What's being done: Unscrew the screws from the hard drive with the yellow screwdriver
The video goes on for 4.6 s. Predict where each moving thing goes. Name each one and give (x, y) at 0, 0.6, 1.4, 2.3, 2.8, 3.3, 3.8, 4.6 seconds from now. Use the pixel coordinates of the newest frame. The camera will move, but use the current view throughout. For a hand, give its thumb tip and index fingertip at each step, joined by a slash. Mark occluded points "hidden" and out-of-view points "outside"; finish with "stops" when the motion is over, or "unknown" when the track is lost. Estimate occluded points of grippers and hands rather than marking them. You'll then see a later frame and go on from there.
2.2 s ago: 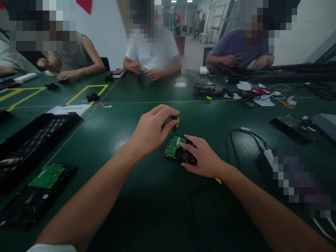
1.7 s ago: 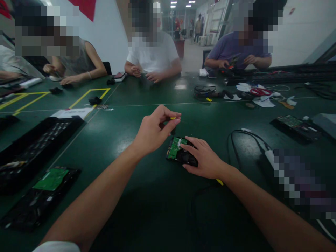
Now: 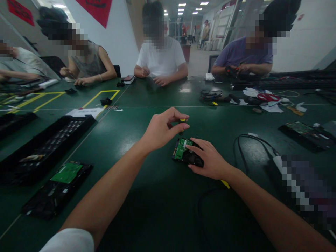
yellow and black screwdriver: (182, 125) (182, 124) (177, 120) (178, 121) (180, 124) (181, 125) (180, 124) (179, 123)
left hand: (188, 125)/(186, 119) (181, 119)/(185, 116) (181, 120)/(182, 114) (184, 121)/(182, 112) (183, 121)/(189, 118) (189, 126)/(190, 121) (183, 122)/(190, 117) (182, 117)/(184, 115)
right hand: (191, 165)/(186, 146) (189, 163)/(187, 144) (188, 161)/(186, 145) (188, 162)/(186, 145) (188, 161)/(186, 145) (188, 161)/(185, 145) (187, 161)/(185, 146) (186, 158)/(185, 143)

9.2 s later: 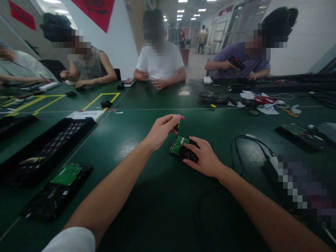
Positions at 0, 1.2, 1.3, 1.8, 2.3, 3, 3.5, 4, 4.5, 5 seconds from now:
yellow and black screwdriver: (177, 125) (176, 125) (177, 125) (175, 123) (178, 122) (176, 121) (178, 122) (177, 120) (174, 116) (180, 125)
left hand: (181, 116)/(184, 119) (179, 116)/(180, 117) (178, 116)/(181, 118) (179, 114)/(181, 118) (182, 118)/(181, 117) (184, 118)/(183, 119) (183, 121)/(183, 117) (182, 119)/(181, 115) (177, 115)/(177, 111) (181, 127)/(186, 124)
right hand: (185, 160)/(184, 145) (186, 160)/(184, 145) (186, 160)/(184, 145) (186, 160)/(184, 145) (185, 160)/(184, 145) (185, 160)/(184, 145) (185, 160)/(184, 145) (185, 160)/(185, 145) (201, 143)/(199, 136) (235, 139)/(239, 131)

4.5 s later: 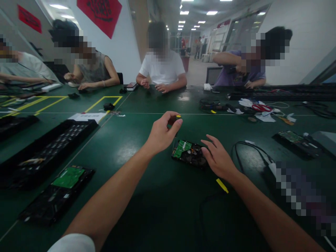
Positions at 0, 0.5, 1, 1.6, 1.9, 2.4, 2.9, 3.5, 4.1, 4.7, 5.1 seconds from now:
yellow and black screwdriver: (177, 121) (183, 130) (190, 132) (190, 134) (189, 133) (192, 133) (211, 132) (183, 137) (180, 146) (170, 138) (172, 141)
left hand: (181, 121)/(180, 117) (184, 132)/(189, 129) (196, 138)/(196, 137) (195, 143)/(196, 141) (193, 141)/(195, 141) (196, 142)/(198, 142) (211, 137)/(216, 136) (194, 145)/(193, 143) (189, 158)/(187, 154) (174, 143)/(173, 137) (179, 145)/(180, 139)
right hand: (203, 148)/(200, 141) (235, 144)/(238, 137) (250, 149)/(257, 141) (259, 150)/(266, 148) (250, 146)/(253, 143) (244, 143)/(242, 141) (216, 145)/(215, 137) (193, 149)/(192, 149) (188, 159)/(187, 160) (197, 152)/(197, 154) (209, 151)/(211, 153)

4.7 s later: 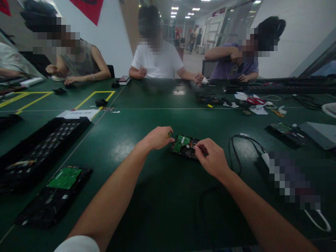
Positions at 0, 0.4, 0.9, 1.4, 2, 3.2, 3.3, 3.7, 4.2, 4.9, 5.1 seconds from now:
left hand: (173, 138)/(172, 132) (179, 141)/(179, 135) (178, 138)/(178, 134) (178, 137)/(175, 138) (183, 146)/(173, 151) stops
right hand: (197, 147)/(197, 148) (208, 145)/(209, 147) (204, 142)/(205, 143) (196, 167)/(196, 167) (199, 146)/(200, 147) (198, 148)/(199, 150) (198, 148)/(199, 150) (199, 148)/(199, 150) (199, 150)/(198, 151) (199, 152)/(199, 154) (199, 153)/(199, 155)

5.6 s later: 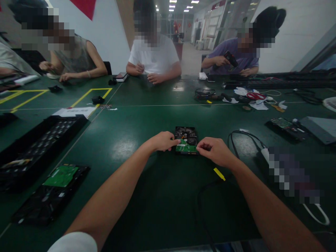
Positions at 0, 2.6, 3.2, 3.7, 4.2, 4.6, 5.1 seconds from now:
yellow and black screwdriver: hidden hidden (174, 125) (182, 136) (187, 135) (181, 131) (182, 128)
black hard drive with green circuit board: (186, 140) (191, 145) stops
left hand: (181, 141)/(173, 146) (179, 133)/(170, 141) (191, 128)/(192, 125) (203, 149)/(201, 142) (208, 136)/(198, 142) (201, 125)/(191, 137) (198, 122)/(195, 126)

